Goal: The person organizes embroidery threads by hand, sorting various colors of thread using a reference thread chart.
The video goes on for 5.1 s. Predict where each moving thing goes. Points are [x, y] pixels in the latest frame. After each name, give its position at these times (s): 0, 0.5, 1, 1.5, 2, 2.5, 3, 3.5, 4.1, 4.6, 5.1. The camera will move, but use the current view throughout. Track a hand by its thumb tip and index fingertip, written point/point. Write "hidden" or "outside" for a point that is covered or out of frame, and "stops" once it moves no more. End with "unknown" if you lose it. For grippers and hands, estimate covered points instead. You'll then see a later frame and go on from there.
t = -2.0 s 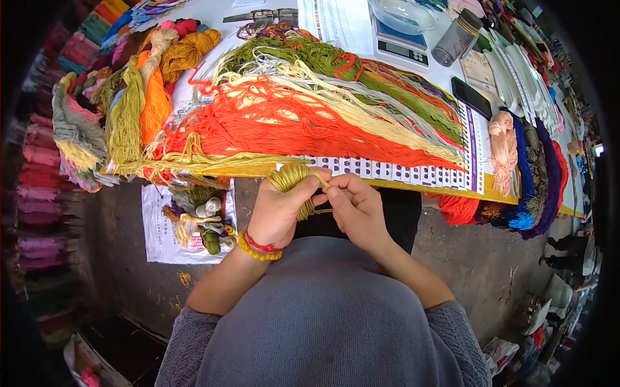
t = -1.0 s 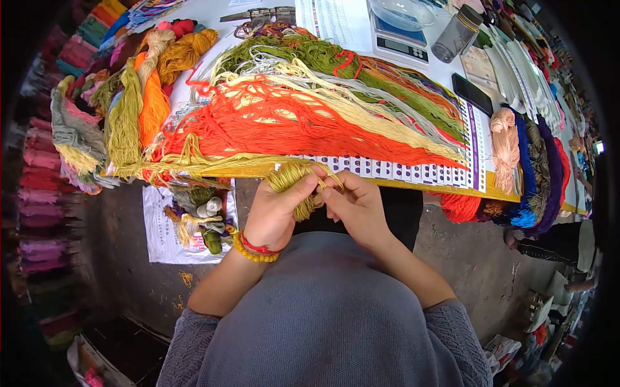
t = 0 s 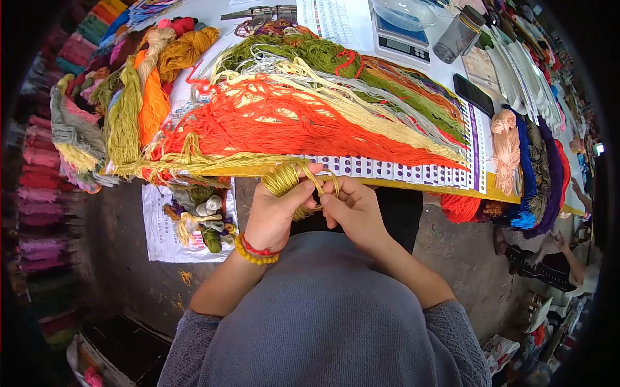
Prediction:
olive-green embroidery thread bundle: [287, 181] [285, 180] [285, 178] [287, 179] [289, 179] [296, 181] [270, 195] [196, 217] [295, 165] [303, 167] [303, 156]
left hand: [310, 184]/[316, 166] [315, 185]/[312, 160] [315, 183]/[313, 161] [316, 184]/[315, 163] [317, 185]/[318, 163] [319, 187]/[327, 177] [161, 206]/[160, 210] [234, 189]/[249, 190] [307, 151]/[319, 160] [311, 154]/[320, 159] [320, 157]/[323, 154]
right hand: [324, 197]/[321, 194] [327, 195]/[323, 196] [332, 192]/[328, 192] [325, 199]/[322, 197] [329, 197]/[325, 195] [337, 194]/[340, 193] [533, 142]/[528, 138] [444, 132]/[440, 132] [334, 171]/[334, 165] [331, 170]/[332, 165] [331, 173]/[337, 161]

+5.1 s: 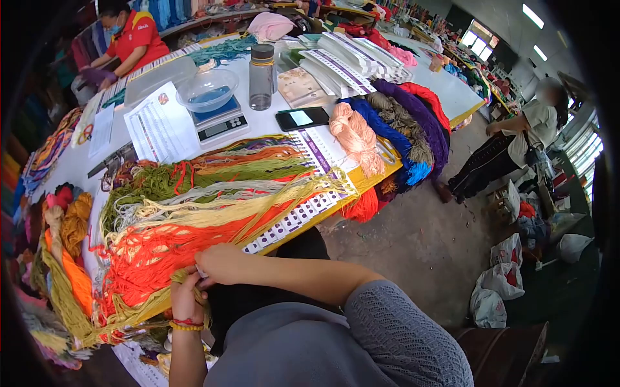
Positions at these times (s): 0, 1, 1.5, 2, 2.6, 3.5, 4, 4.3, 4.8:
olive-green embroidery thread bundle: [184, 278] [162, 284] [168, 284] [183, 289] [110, 317] [191, 305] [188, 298] [189, 296] [194, 304]
left hand: [195, 272]/[197, 267] [176, 282]/[175, 284] [183, 282]/[181, 283] [185, 278]/[198, 272] [74, 304]/[76, 304] [174, 284]/[197, 270] [187, 290]/[197, 271] [190, 293]/[199, 270] [183, 285]/[201, 274]
right hand: [210, 277]/[210, 265] [218, 270]/[215, 257] [213, 272]/[214, 260] [200, 273]/[205, 269] [205, 255]/[214, 250] [208, 293]/[204, 292] [211, 291]/[211, 292] [212, 296]/[212, 295] [213, 282]/[206, 279]

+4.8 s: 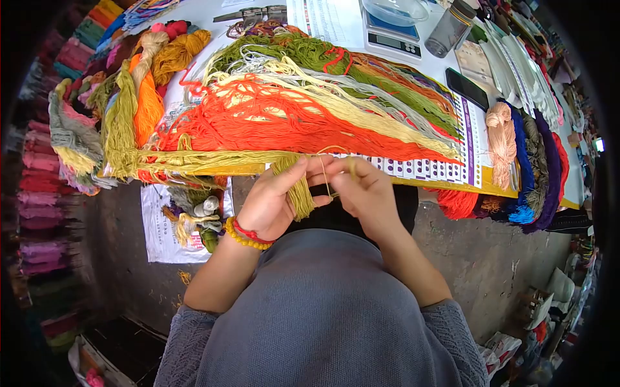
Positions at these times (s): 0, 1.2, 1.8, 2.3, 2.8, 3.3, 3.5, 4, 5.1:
olive-green embroidery thread bundle: [295, 187] [284, 167] [256, 183] [289, 181] [278, 168] [277, 169] [279, 170] [284, 171] [250, 196]
left hand: [303, 159]/[327, 159] [292, 149]/[314, 146] [246, 154]/[279, 165] [301, 167]/[322, 159] [300, 170]/[308, 156] [305, 178]/[308, 156] [305, 180]/[309, 157] [298, 183]/[314, 158] [171, 199]/[172, 206]
right hand: [337, 175]/[328, 169] [320, 195]/[321, 193] [429, 147]/[412, 145] [310, 188]/[309, 188] [316, 182]/[313, 184] [314, 183]/[313, 185] [313, 188]/[313, 187] [317, 193]/[319, 190] [498, 133]/[494, 136]

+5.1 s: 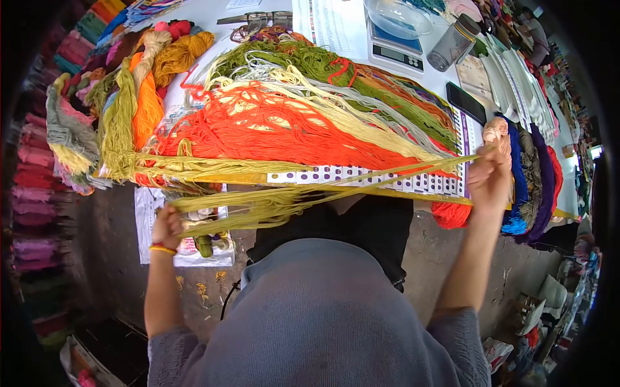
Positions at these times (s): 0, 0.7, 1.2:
olive-green embroidery thread bundle: [254, 207] [267, 195] [292, 170]
left hand: [168, 204]/[170, 211] [281, 174]/[294, 181] [317, 167]/[322, 173]
right hand: [496, 151]/[493, 155] [353, 166]/[353, 166] [333, 171]/[337, 169]

